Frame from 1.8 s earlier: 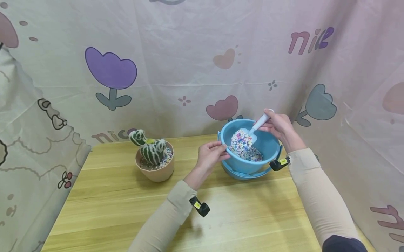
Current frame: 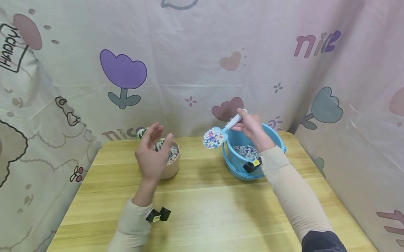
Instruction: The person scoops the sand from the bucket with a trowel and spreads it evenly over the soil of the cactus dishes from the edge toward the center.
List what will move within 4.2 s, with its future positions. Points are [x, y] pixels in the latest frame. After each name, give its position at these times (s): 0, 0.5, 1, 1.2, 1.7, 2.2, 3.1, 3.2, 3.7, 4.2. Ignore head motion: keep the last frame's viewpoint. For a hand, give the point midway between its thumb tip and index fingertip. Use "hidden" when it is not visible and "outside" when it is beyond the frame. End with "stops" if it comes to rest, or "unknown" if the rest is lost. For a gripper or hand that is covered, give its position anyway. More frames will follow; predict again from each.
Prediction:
light blue plastic trowel: [222, 132] [210, 133] [202, 135] [200, 135] [196, 136] [194, 137] stops
left hand: [160, 130] [123, 137] [128, 147] [135, 151] [143, 155] [146, 155] [154, 158] [154, 158] [152, 157] [156, 157]
right hand: [235, 111] [224, 112] [215, 114] [212, 115] [207, 115] [205, 116] stops

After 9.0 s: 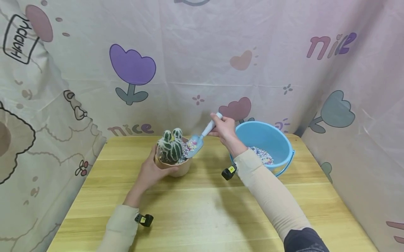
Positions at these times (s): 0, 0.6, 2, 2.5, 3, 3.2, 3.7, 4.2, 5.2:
light blue plastic trowel: [201, 138] [201, 138] [203, 137] [203, 137] [203, 136] [203, 136] [203, 136] [203, 134] [214, 126]
left hand: [161, 155] [162, 154] [164, 155] [163, 155] [169, 155] [169, 155] [169, 155] [169, 155] [166, 155]
right hand: [208, 116] [207, 116] [207, 114] [207, 114] [206, 113] [206, 112] [206, 112] [210, 110] [223, 102]

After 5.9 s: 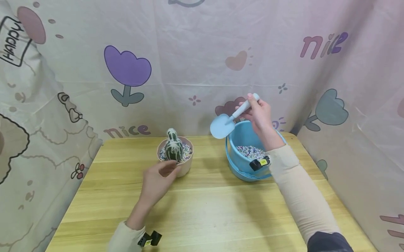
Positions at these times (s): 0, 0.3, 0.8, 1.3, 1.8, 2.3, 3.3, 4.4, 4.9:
light blue plastic trowel: [231, 119] [245, 117] [258, 124] [257, 131] [257, 136] [253, 138] [251, 143] stops
left hand: [174, 167] [185, 167] [204, 161] [222, 152] [232, 149] stops
right hand: [244, 96] [259, 95] [273, 103] [265, 111] [260, 118] [254, 123] stops

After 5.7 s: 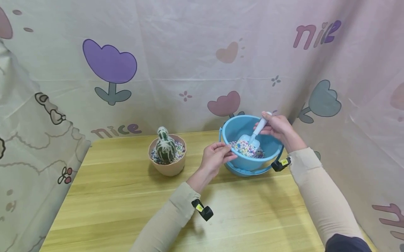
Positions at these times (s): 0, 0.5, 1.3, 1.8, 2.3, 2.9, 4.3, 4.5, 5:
light blue plastic trowel: [252, 138] [256, 133] [253, 130] [250, 128] [238, 127] [220, 128] [201, 134] stops
left hand: [228, 146] [228, 146] [226, 146] [217, 142] [201, 132] [172, 130] [150, 152] [151, 153] [153, 154]
right hand: [259, 115] [265, 112] [267, 110] [265, 107] [252, 106] [234, 106] [214, 112] [213, 112] [211, 112]

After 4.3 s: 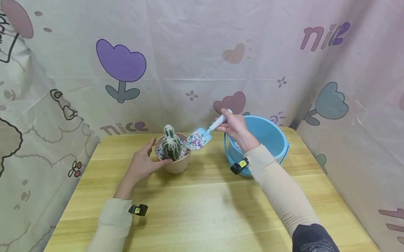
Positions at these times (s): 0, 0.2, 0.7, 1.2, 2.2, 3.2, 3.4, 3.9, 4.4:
left hand: [157, 149] [157, 150] [159, 151] [164, 152] [163, 152] [162, 153] [165, 153] stops

